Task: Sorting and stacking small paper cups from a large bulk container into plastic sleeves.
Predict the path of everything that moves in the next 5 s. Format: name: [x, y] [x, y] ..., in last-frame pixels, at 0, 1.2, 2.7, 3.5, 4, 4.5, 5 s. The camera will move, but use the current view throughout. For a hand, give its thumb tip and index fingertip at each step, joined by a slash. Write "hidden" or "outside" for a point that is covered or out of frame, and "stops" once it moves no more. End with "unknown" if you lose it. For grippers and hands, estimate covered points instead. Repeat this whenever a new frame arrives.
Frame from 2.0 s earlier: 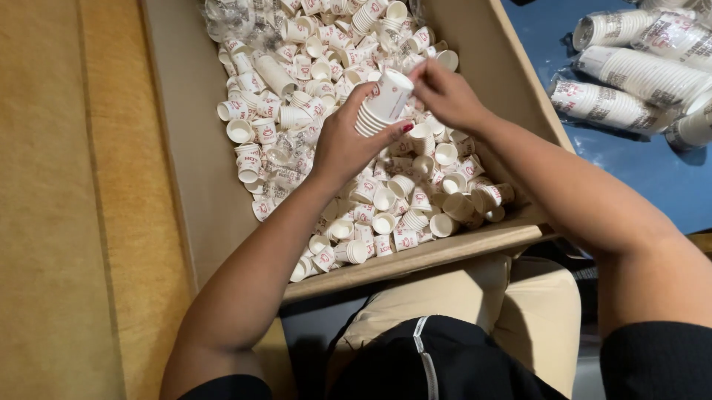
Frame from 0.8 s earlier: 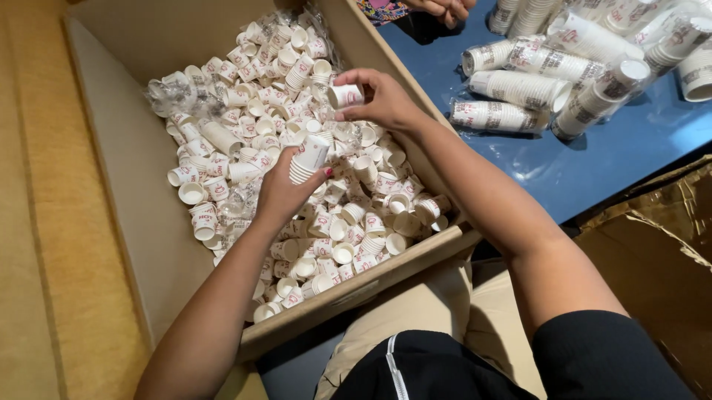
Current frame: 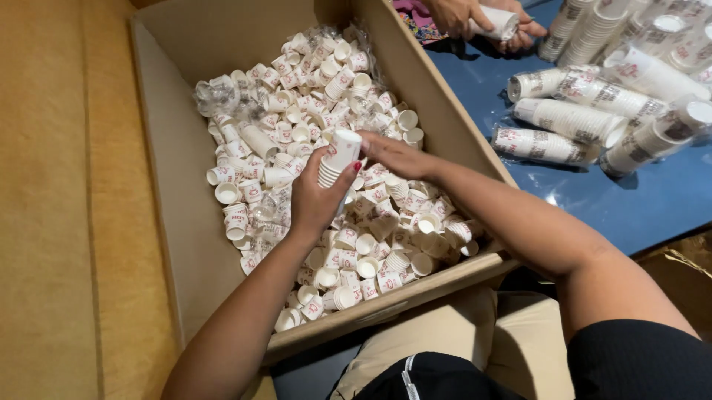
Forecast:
stack of nested white paper cups: [338, 159] [348, 162] [347, 157] [347, 172] [365, 174] [385, 184] [376, 186]
white paper cup with red print: hidden hidden [401, 185] [365, 151] hidden hidden hidden
left hand: [360, 171]/[337, 150] [365, 176]/[343, 158] [360, 170]/[341, 147] [366, 184]/[352, 160] [382, 194]/[367, 159] [400, 204]/[389, 170] [390, 200]/[382, 171]
right hand: [363, 148]/[347, 134] [386, 133]/[394, 129] [401, 205]/[391, 191] [368, 154]/[360, 139] [395, 161]/[386, 145] [404, 191]/[403, 187] [405, 197]/[401, 191]

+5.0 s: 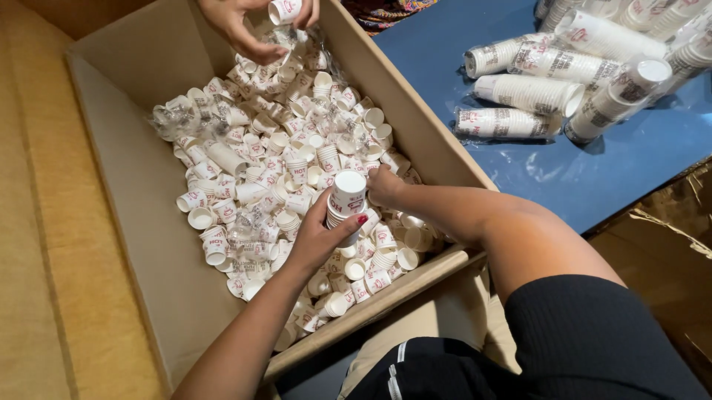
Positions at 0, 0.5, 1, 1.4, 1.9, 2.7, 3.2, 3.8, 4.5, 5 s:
stack of nested white paper cups: [346, 206] [361, 251] [332, 204] [335, 206] [310, 192] [307, 196] [307, 198] [334, 196] [326, 199] [289, 189]
white paper cup with red print: hidden hidden hidden hidden hidden [311, 129] [312, 165] hidden hidden hidden
left hand: [361, 220]/[352, 188] [354, 257]/[387, 235] [337, 203]/[346, 194] [340, 210]/[347, 198] [306, 185]/[312, 174] [309, 189]/[298, 166] [310, 191]/[302, 161] [330, 195]/[331, 170] [333, 219]/[318, 178] [297, 202]/[277, 166]
right hand: [386, 200]/[382, 194] [381, 204]/[372, 192] [380, 211]/[381, 207] [371, 201]/[373, 198] [349, 151]/[343, 139] [324, 127]/[318, 90] [328, 185]/[314, 158] [351, 216]/[363, 215] [383, 222]/[369, 208] [365, 203]/[359, 197]

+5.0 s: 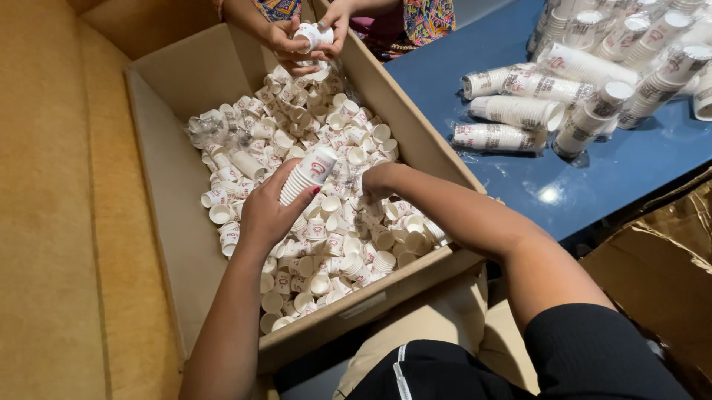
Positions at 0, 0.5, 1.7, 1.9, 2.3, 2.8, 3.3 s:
stack of nested white paper cups: [307, 177] [307, 181] [302, 171] [294, 164] [312, 168] [315, 177] [302, 168]
white paper cup with red print: hidden hidden hidden hidden hidden [349, 113] [330, 129]
left hand: [314, 187]/[298, 158] [316, 194]/[301, 165] [314, 186]/[296, 160] [293, 177]/[287, 146] [320, 185]/[304, 150] [321, 190]/[307, 165] [310, 184]/[294, 159]
right hand: [372, 206]/[367, 202] [362, 185]/[360, 174] [322, 181]/[314, 125] [384, 210]/[380, 208] [362, 214]/[358, 187] [341, 131]/[344, 114] [334, 138]/[317, 128]

